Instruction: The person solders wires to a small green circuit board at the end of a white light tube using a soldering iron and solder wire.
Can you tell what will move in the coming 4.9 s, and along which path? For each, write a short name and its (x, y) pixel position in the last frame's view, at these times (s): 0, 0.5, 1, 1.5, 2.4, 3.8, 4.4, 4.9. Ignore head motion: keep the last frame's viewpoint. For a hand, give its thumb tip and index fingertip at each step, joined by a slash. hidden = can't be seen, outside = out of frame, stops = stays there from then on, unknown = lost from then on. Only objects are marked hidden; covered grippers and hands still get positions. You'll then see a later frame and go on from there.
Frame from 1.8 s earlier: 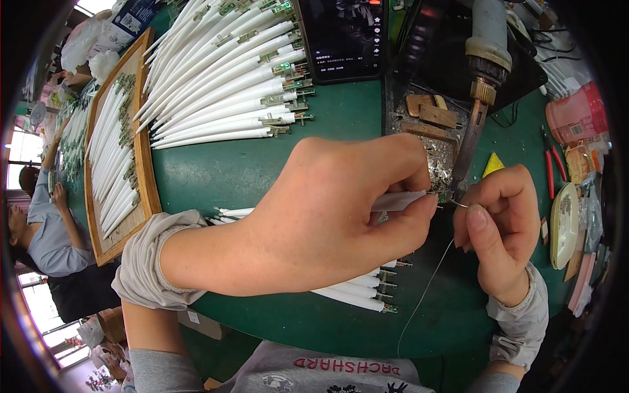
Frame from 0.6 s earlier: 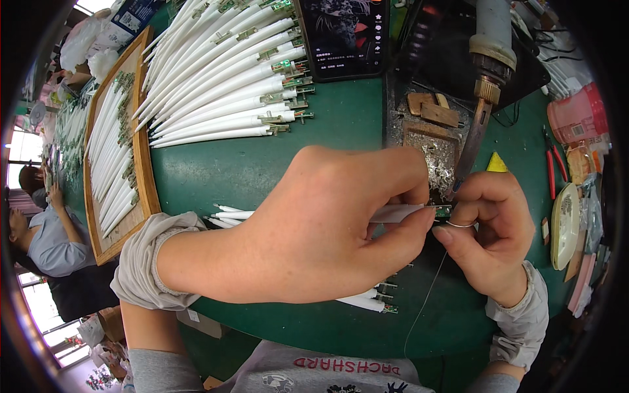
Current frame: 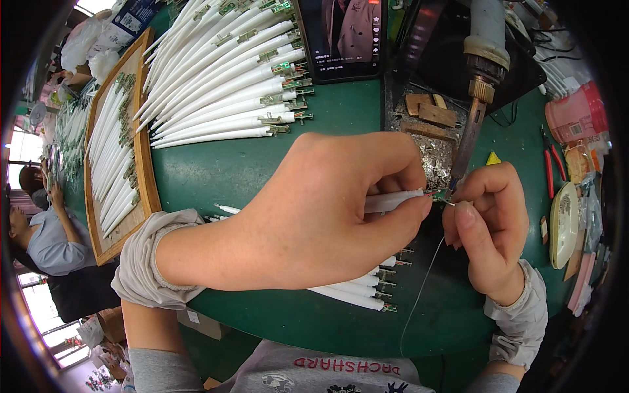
thin solder wire: (429, 268) (425, 268) (429, 265) (424, 266) (405, 273) (415, 266) stops
white light tube with circuit board: (221, 136) (221, 136) (221, 136) (221, 136) (241, 193) (383, 216) (385, 196) (375, 195)
left hand: (408, 210)/(403, 197) (413, 205)/(408, 194) (397, 218)/(394, 207) (371, 268)/(387, 253) (367, 236)/(388, 214) (405, 227)/(403, 212) (408, 203)/(415, 189) (401, 205)/(404, 188)
right hand: (460, 210)/(464, 188) (466, 212)/(468, 192) (462, 200)/(467, 188) (450, 200)/(456, 192) (425, 238)/(427, 211) (438, 227)/(442, 201) (460, 209)/(460, 198) (456, 214)/(458, 202)

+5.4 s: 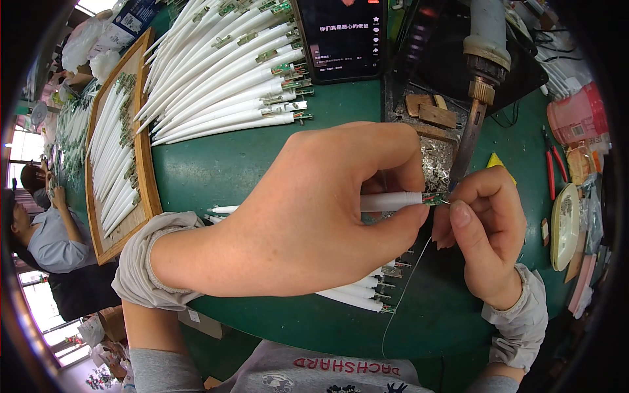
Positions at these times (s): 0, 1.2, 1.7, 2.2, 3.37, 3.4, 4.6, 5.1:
white light tube with circuit board: (378, 202) (369, 213) (325, 220) stops
white light tube with circuit board: hidden hidden hidden (236, 159) (381, 224) (381, 224) (381, 220) (403, 218)
left hand: (405, 213)/(405, 195) (389, 220)/(392, 206) (317, 170)/(320, 154) (360, 198)/(369, 177) (400, 234)/(399, 214) (400, 234)/(399, 214) (404, 229)/(403, 217) (402, 222)/(406, 208)
right hand: (455, 211)/(456, 201) (466, 192)/(461, 184) (454, 198)/(457, 192) (425, 224)/(434, 198) (428, 227)/(432, 209) (428, 227)/(432, 209) (438, 220)/(440, 200) (431, 221)/(438, 200)

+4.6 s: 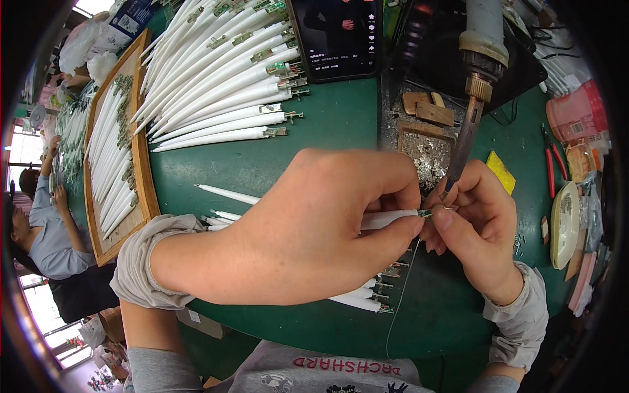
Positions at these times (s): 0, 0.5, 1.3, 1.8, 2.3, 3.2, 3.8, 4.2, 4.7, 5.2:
thin solder wire: (409, 272) (408, 273) (411, 271) (413, 272) (419, 272) (422, 274) (421, 270) (419, 271) (429, 275) (420, 277)
white light tube with circuit board: (378, 220) (401, 217) (383, 214) (382, 202) (382, 202) (381, 209) (380, 192) (381, 203) (378, 212) (381, 220)
left hand: (402, 229)/(401, 217) (400, 222)/(404, 208) (402, 219)/(405, 208) (415, 210)/(407, 201) (411, 211)/(403, 203) (406, 216)/(402, 214) (411, 203)/(401, 199) (415, 209)/(408, 204) (403, 219)/(397, 215) (405, 227)/(398, 218)
right hand: (436, 220)/(438, 199) (429, 221)/(436, 199) (434, 221)/(440, 201) (454, 211)/(467, 194) (442, 215)/(464, 191) (434, 211)/(443, 203) (457, 209)/(468, 191) (461, 212)/(473, 191) (447, 221)/(467, 204) (432, 227)/(441, 213)

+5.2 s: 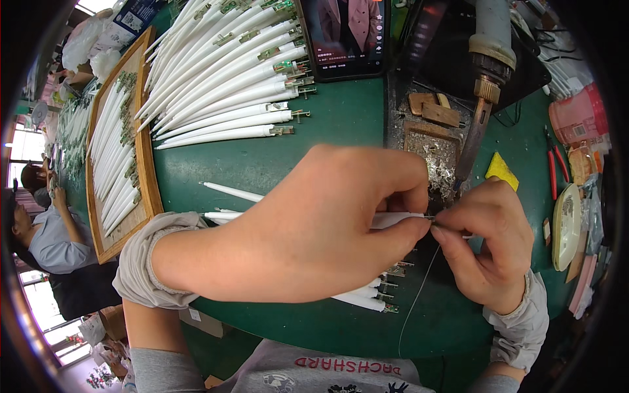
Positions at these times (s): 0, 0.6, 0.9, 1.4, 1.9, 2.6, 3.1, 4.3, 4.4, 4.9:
thin solder wire: (426, 276) (427, 269) (420, 268) (419, 270) (436, 271) (430, 275) (430, 265) (412, 270) stops
white light tube with circuit board: (387, 219) (389, 196) (392, 191) (441, 189) (383, 213) (386, 234) hidden hidden hidden hidden
white light tube with circuit board: (226, 135) (226, 135) (226, 135) (226, 135) (226, 135) (226, 135) (178, 140) (375, 217) (375, 214) (376, 220)
left hand: (411, 226)/(404, 217) (416, 210)/(411, 200) (419, 204)/(413, 195) (417, 201)/(413, 191) (404, 226)/(400, 212) (399, 244)/(399, 232) (281, 158)/(282, 150) (396, 231)/(395, 211) (400, 231)/(396, 217) (402, 235)/(398, 223)
right hand: (437, 227)/(447, 212) (460, 218)/(468, 199) (462, 206)/(466, 187) (464, 205)/(471, 184) (465, 196)/(470, 187) (458, 197)/(464, 189) (449, 201)/(457, 196) (433, 231)/(435, 206) stops

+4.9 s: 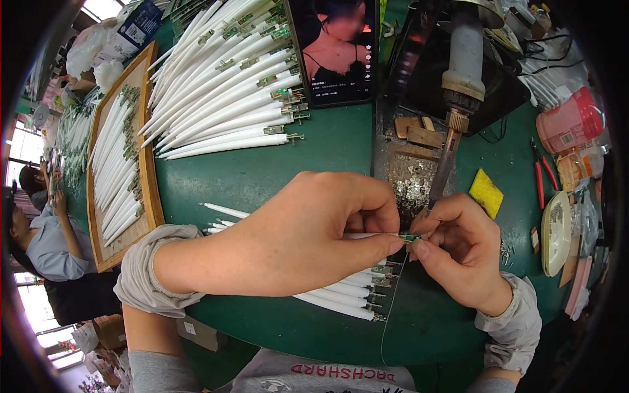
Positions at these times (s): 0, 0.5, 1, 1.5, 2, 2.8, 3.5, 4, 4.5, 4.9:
thin solder wire: (397, 285) (402, 286) (401, 287) (401, 285) (410, 280) (415, 284) (412, 286) (414, 287) (415, 286) (404, 289)
white light tube with circuit board: (360, 236) (362, 232) (364, 233) (368, 232) (363, 221) (372, 219) (377, 217) (369, 216) (377, 222) (373, 235)
left hand: (387, 249)/(384, 238) (388, 243)/(383, 234) (387, 245)/(383, 230) (386, 239)/(385, 223) (388, 232)/(381, 224) (397, 222)/(388, 214) (398, 221)/(398, 212) (390, 221)/(389, 211) (387, 225)/(389, 213) (382, 239)/(386, 226)
right hand: (415, 246)/(420, 224) (415, 244)/(428, 230) (415, 239)/(419, 225) (415, 238)/(418, 223) (434, 228)/(446, 204) (439, 228)/(449, 222) (442, 229)/(451, 220) (445, 232)/(454, 219) (434, 233)/(447, 221) (422, 259)/(414, 232)

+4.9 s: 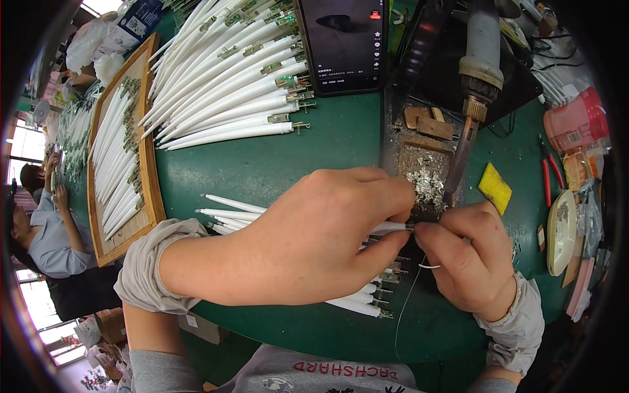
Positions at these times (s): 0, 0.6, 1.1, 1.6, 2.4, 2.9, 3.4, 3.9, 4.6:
thin solder wire: (413, 285) (425, 281) (417, 275) (417, 276) (417, 281) (416, 281) (416, 281) (452, 284) (444, 287)
white light tube with circuit board: (383, 228) (376, 218) (379, 205) (380, 208) (403, 243) (400, 253) (363, 247) hidden hidden
bunch of white light tubes: (354, 302) (354, 302) (354, 302) (354, 302) (354, 302) (354, 302) (354, 302) (334, 287) (150, 176)
left hand: (391, 232)/(396, 219) (402, 237)/(398, 225) (411, 211)/(400, 206) (417, 217)/(407, 209) (396, 249)/(407, 228) (399, 261)/(411, 241) (364, 279)/(375, 230) (315, 303)/(346, 254) (220, 210)/(224, 187)
right hand: (431, 255)/(425, 226) (431, 243)/(444, 217) (450, 221)/(457, 209) (457, 222)/(461, 205) (448, 211)/(452, 204) (447, 212)/(450, 206) (444, 211)/(448, 205) (464, 214)/(473, 212) (451, 216)/(459, 212)

